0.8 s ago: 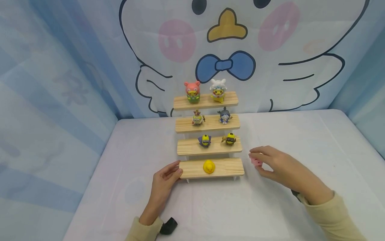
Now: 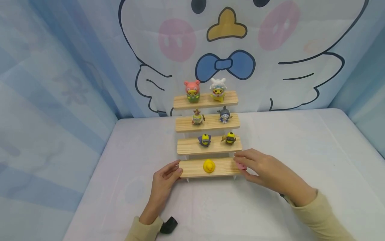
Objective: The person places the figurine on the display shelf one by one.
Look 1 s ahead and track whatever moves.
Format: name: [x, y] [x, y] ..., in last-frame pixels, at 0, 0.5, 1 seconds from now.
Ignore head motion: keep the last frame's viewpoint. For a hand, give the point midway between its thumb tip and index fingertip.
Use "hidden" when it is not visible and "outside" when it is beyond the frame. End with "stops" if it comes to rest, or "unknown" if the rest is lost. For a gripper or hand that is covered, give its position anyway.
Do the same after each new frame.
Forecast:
small pink figurine: [241, 165] [234, 168] hidden

